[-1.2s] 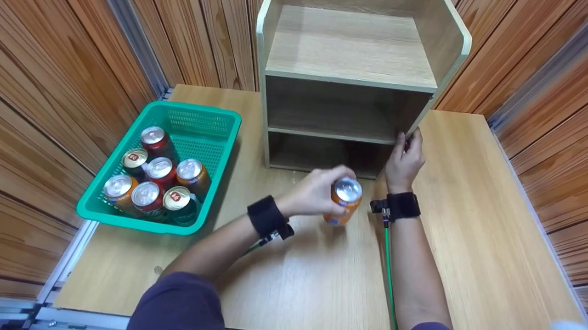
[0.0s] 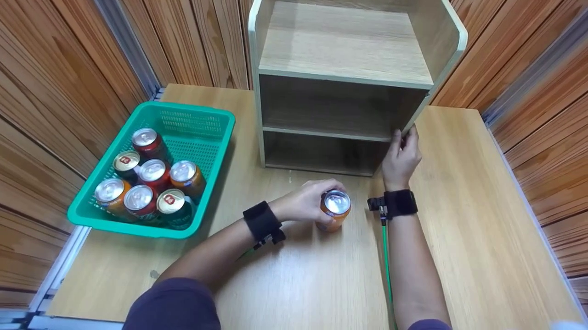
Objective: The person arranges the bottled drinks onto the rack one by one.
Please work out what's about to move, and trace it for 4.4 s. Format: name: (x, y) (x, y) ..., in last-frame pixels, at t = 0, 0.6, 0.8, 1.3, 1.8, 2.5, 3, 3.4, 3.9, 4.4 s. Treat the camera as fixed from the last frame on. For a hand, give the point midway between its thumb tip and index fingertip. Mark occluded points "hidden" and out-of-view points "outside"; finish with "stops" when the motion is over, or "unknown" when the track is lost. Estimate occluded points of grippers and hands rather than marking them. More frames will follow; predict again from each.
orange soda can: (334, 210) (332, 211) (332, 211) (332, 211) (332, 211) (332, 211) (329, 210) (331, 207) (338, 137) hidden
left hand: (344, 208) (280, 110) (257, 90) (265, 94) stops
right hand: (406, 127) (405, 127) (406, 127) (406, 127) (420, 146) (342, 205) (333, 211) (335, 201) (343, 128) unknown

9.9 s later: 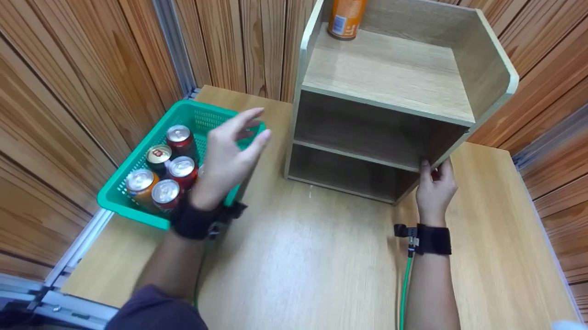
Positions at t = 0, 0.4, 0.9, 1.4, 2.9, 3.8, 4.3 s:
red soda can: (185, 172) (185, 172) (185, 172) (188, 173) (184, 156) (237, 158) (299, 180)
left hand: (271, 122) (204, 130) (191, 158) (201, 171) (191, 147) (250, 148) (312, 171)

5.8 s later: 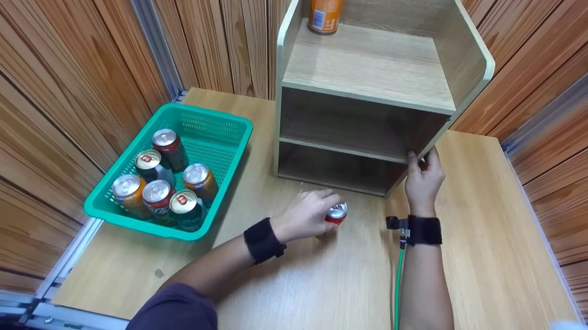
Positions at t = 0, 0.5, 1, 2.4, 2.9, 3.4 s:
left hand: (343, 214) (341, 205) (301, 120) (285, 101) stops
right hand: (421, 146) (421, 146) (420, 146) (390, 163) (335, 208) (329, 211)

